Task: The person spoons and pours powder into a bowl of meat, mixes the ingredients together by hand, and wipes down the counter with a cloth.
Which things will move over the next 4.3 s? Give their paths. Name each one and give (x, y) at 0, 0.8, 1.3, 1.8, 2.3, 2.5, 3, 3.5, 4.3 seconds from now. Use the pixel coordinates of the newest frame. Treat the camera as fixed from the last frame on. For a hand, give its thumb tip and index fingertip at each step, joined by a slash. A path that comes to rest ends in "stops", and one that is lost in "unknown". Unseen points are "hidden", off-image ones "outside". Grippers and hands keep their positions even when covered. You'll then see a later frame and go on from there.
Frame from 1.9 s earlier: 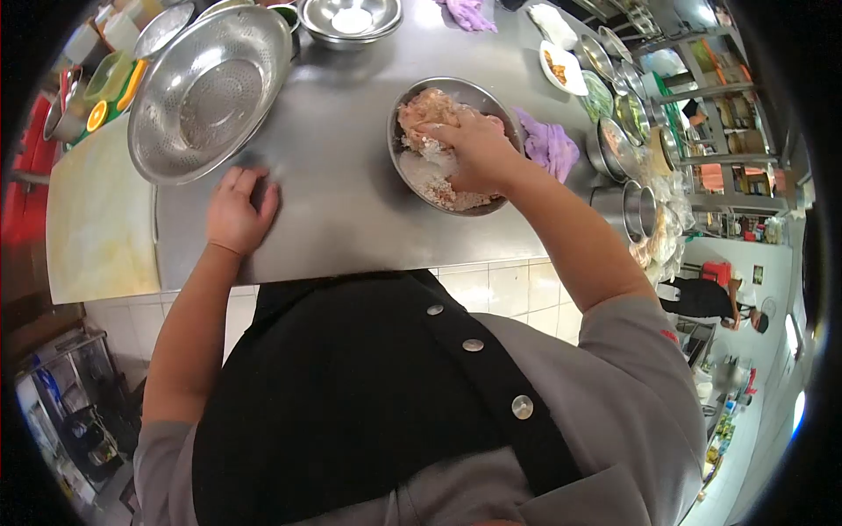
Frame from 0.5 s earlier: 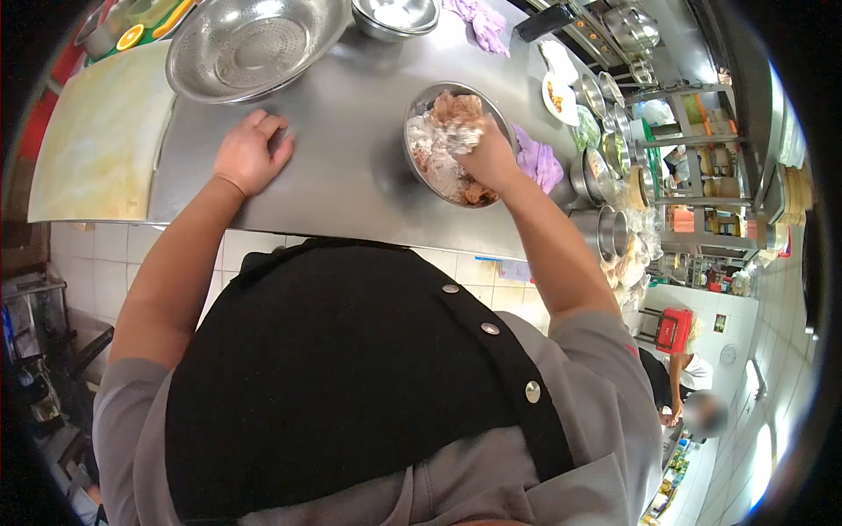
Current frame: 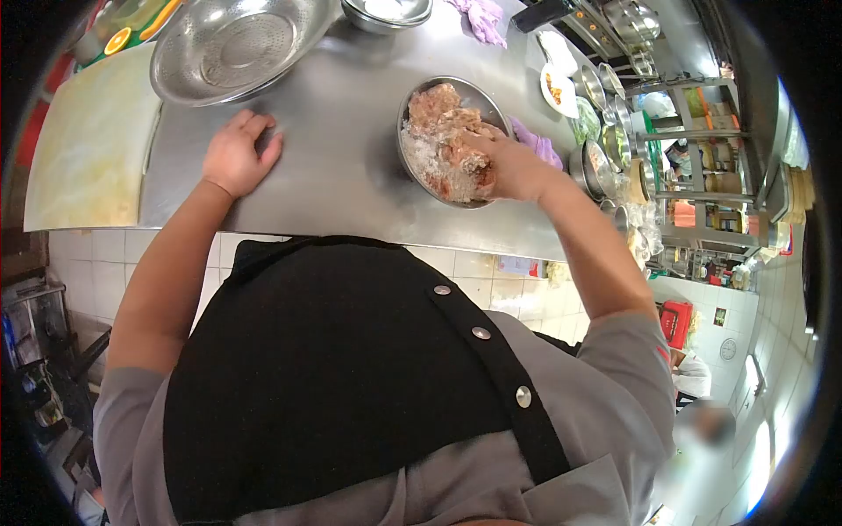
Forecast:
steel mixing bowl: (455, 142) (455, 142) (455, 142) (455, 142) (455, 142) (455, 142) (455, 142) (412, 146) (411, 144)
flour-coated raw meat: (447, 139) (447, 138) (444, 134) (446, 136) (445, 134) (443, 132) (444, 136) (408, 148) (394, 152)
left hand: (275, 138)/(268, 125) (275, 138)/(268, 127) (275, 138)/(269, 125) (273, 139)/(268, 126) (275, 137)/(267, 127) (275, 139)/(268, 126) (382, 206)/(399, 162) (357, 196)/(357, 161) (359, 196)/(356, 159)
right hand: (486, 189)/(462, 137) (466, 152)/(468, 112) (449, 177)/(454, 132) (462, 150)/(472, 118) (463, 186)/(451, 153) (458, 178)/(450, 151) (449, 153)/(458, 125) (451, 177)/(444, 143) (409, 163)/(395, 111)

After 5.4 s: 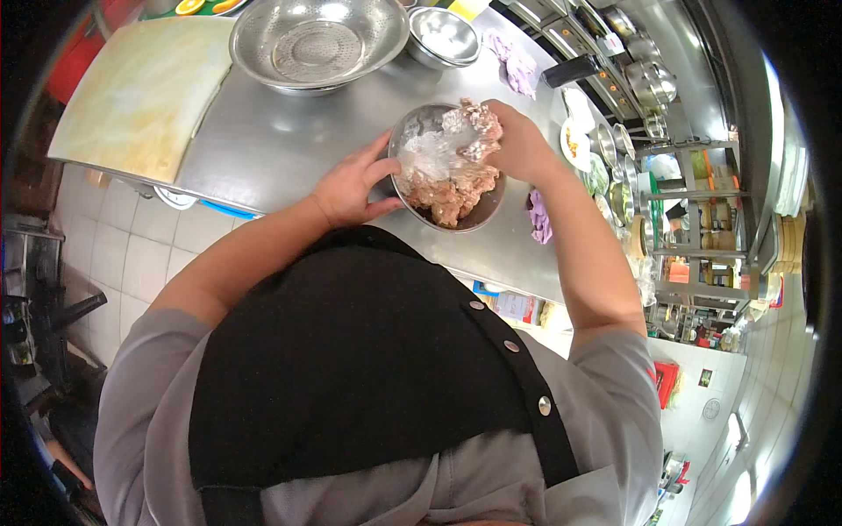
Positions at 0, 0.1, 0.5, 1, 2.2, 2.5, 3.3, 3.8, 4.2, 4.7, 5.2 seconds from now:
flour-coated raw meat: (454, 171) (454, 172) (447, 168) (443, 165) (444, 140) (441, 145) (447, 152) (436, 150) stops
left hand: (394, 202)/(398, 167) (397, 202)/(398, 167) (395, 203)/(400, 167) (391, 201)/(397, 167) (397, 194)/(397, 158) (392, 195)/(396, 156) (222, 360)/(207, 355) (150, 352)/(145, 349) (91, 317)/(90, 313) (71, 337)/(74, 343) (61, 330)/(66, 342)
right hand: (478, 156)/(475, 111) (494, 165)/(488, 123) (481, 189)/(467, 172) (454, 181)/(443, 160) (445, 191)/(431, 167) (438, 195)/(430, 178) (438, 183)/(444, 167) (470, 138)/(482, 131) (470, 1)/(464, 13) unknown

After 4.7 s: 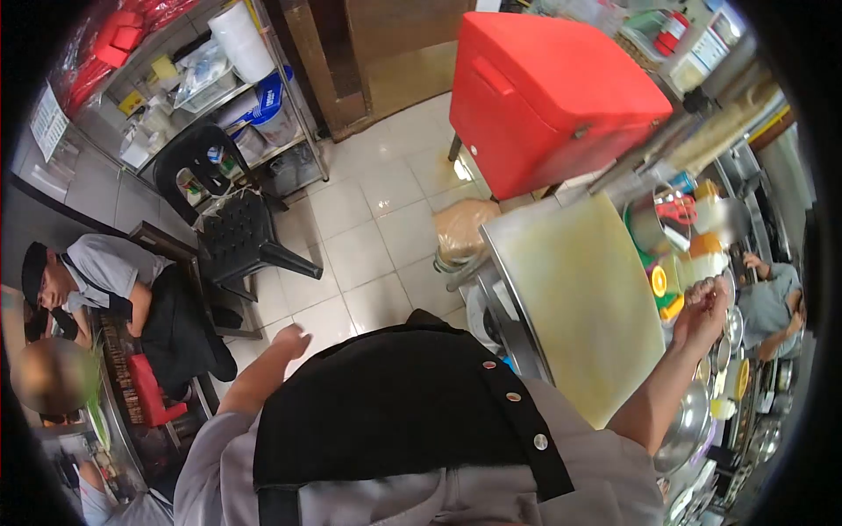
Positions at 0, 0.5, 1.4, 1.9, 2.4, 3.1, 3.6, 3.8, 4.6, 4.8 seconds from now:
left hand: (311, 336)/(300, 332) (280, 280)/(271, 288) (350, 127)/(342, 129) (445, 128)/(439, 123) (457, 226)/(458, 215) (432, 364)/(439, 352) (484, 506)/(484, 507) outside (569, 522)/(583, 522) (588, 520)/(610, 511)
right hand: (720, 287)/(714, 279) (620, 128)/(616, 129) (595, 201)/(599, 199) (454, 225)/(456, 230) (314, 295)/(313, 297) (206, 434)/(207, 433) (245, 508)/(244, 508) outside outside outside

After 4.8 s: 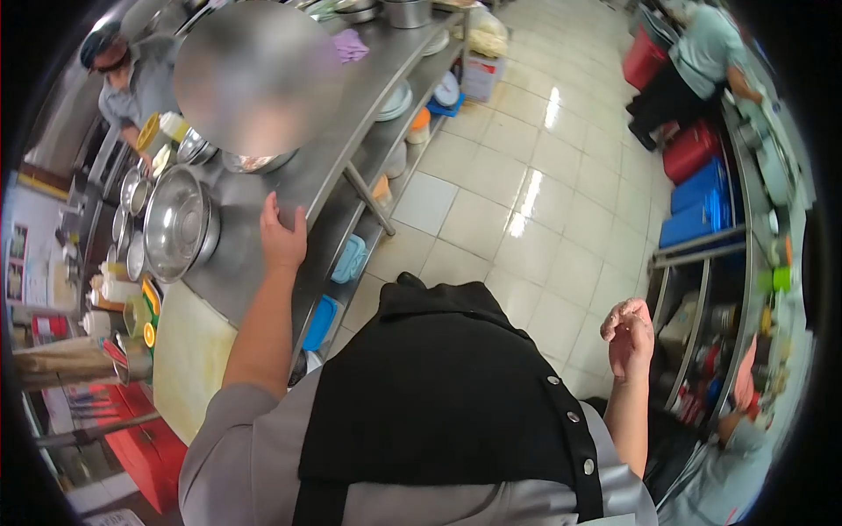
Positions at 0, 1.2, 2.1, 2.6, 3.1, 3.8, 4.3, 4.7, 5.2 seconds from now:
steel mixing bowl: (259, 155) (259, 136) (263, 135) (265, 134) (261, 134) hidden hidden hidden hidden
small piece of raw meat: hidden hidden hidden (376, 225) (376, 225) (376, 225) (376, 225) (381, 233) (386, 241)
left hand: (301, 211)/(274, 195) (285, 165)/(260, 163) (287, 163)/(264, 163) (288, 166)/(265, 164) (279, 158)/(254, 154) (282, 159)/(254, 158) (302, 161)/(280, 156) unknown
right hand: (628, 313)/(626, 311) (279, 124)/(257, 141) (275, 148)/(260, 153) (294, 118)/(257, 130) (249, 107)/(245, 109) (386, 158)/(390, 162) (418, 233)/(419, 233) unknown

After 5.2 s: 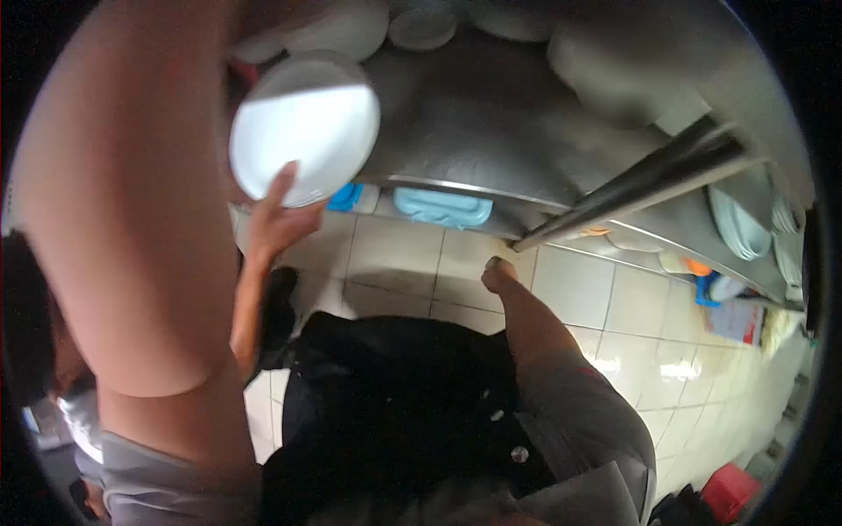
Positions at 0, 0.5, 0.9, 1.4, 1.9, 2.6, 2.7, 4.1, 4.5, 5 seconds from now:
right hand: (487, 278)/(489, 273) (597, 429)/(602, 423) unknown

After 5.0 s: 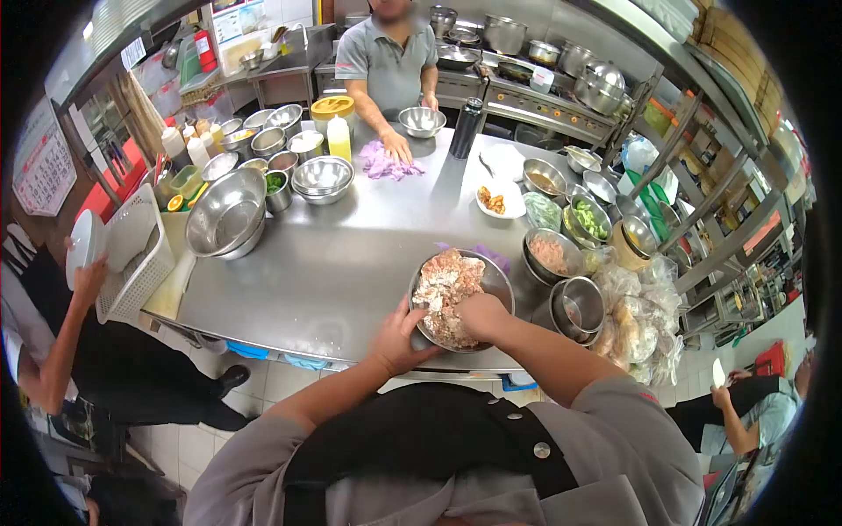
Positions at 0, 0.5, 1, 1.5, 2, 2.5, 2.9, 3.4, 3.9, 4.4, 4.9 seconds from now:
right hand: (469, 321)/(464, 317) (462, 332)/(437, 306) (454, 326)/(441, 310) (477, 308)/(465, 285) (471, 320)/(457, 297) (477, 310)/(466, 280) (490, 317)/(465, 275) (454, 327)/(436, 317) (440, 323)/(435, 313) (504, 305)/(494, 302) (471, 310)/(472, 307)

